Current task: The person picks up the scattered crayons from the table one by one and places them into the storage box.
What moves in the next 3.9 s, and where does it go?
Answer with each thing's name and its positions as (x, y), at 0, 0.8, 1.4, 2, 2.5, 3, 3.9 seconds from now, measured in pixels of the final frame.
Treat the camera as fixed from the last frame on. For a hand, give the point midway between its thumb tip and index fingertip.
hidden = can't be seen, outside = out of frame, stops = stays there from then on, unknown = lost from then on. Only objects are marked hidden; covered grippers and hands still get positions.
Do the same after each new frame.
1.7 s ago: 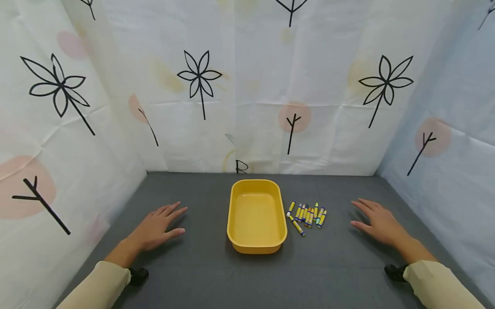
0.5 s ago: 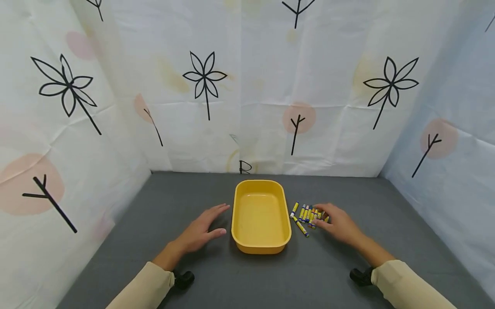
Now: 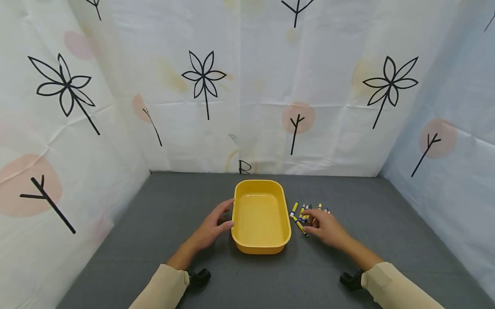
yellow crayon: (301, 227) (300, 225) (304, 213) (298, 192) (279, 179) (260, 185) (256, 197)
right hand: (302, 223) (298, 224) (306, 215) (300, 193) (279, 180) (261, 187) (256, 196)

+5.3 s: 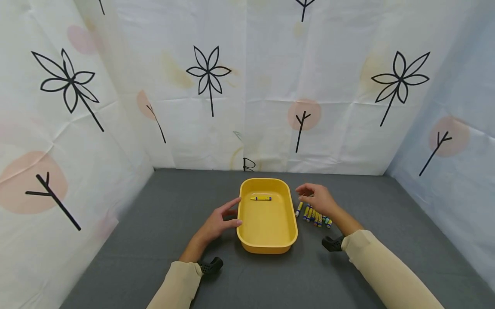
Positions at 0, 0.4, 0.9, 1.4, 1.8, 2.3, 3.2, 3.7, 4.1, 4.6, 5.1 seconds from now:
white crayon with yellow wrapper: (299, 209) (299, 209) (300, 208) (304, 206) (304, 196) (288, 187) (267, 186) (258, 212) stops
right hand: (298, 196) (297, 205) (293, 211) (298, 209) (298, 199) (281, 191) (258, 189) (261, 190) (260, 190) (254, 190) (252, 208)

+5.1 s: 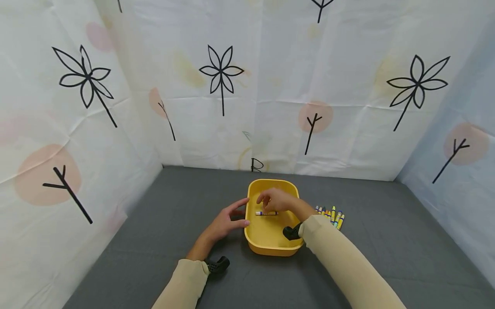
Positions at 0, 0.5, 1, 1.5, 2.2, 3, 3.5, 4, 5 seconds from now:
blue crayon with yellow wrapper: (315, 215) (315, 215) (315, 215) (315, 215) (315, 215) (315, 215) (315, 216) (315, 198) (274, 191)
right hand: (261, 208) (266, 213) (268, 203) (271, 193) (304, 196) (312, 213) (313, 217) (314, 200) (274, 193)

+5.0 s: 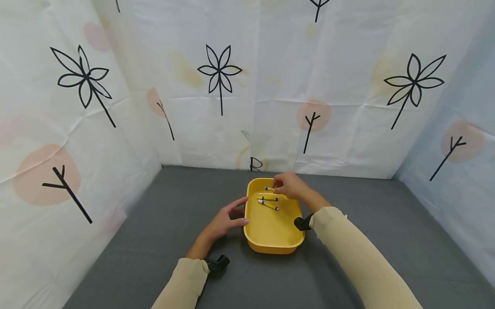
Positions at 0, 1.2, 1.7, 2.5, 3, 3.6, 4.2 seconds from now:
blue crayon with yellow wrapper: (273, 190) (271, 201) stops
pink crayon with yellow wrapper: (319, 217) (319, 217) (319, 217) (320, 219) (318, 218) (312, 194) (289, 179)
right hand: (273, 192) (284, 186) (307, 201) (314, 219) (313, 220) (308, 196) (284, 182)

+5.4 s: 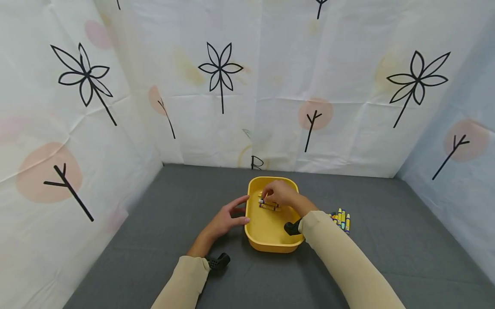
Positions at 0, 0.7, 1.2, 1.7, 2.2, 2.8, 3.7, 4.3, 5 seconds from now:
pink crayon with yellow wrapper: (269, 203) (268, 222) stops
dark crayon with yellow wrapper: (325, 218) (325, 218) (325, 218) (325, 218) (325, 218) (318, 197) (283, 183) (273, 197) (268, 218)
right hand: (262, 200) (281, 186) (306, 193) (317, 214) (321, 218) (315, 198) (279, 185) (267, 197) (269, 192)

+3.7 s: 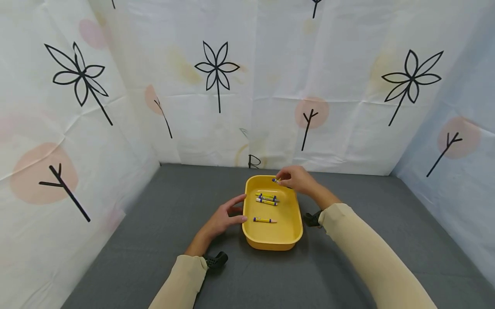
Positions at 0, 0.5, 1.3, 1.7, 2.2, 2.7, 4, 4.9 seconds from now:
dark crayon with yellow wrapper: (280, 182) (270, 196) (265, 217) stops
orange-brown crayon with yellow wrapper: (324, 221) (324, 221) (324, 221) (324, 221) (324, 221) (324, 221) (312, 188) (277, 179)
right hand: (276, 183) (265, 196) (266, 191) (284, 182) (308, 199) (314, 216) (308, 191) (273, 182)

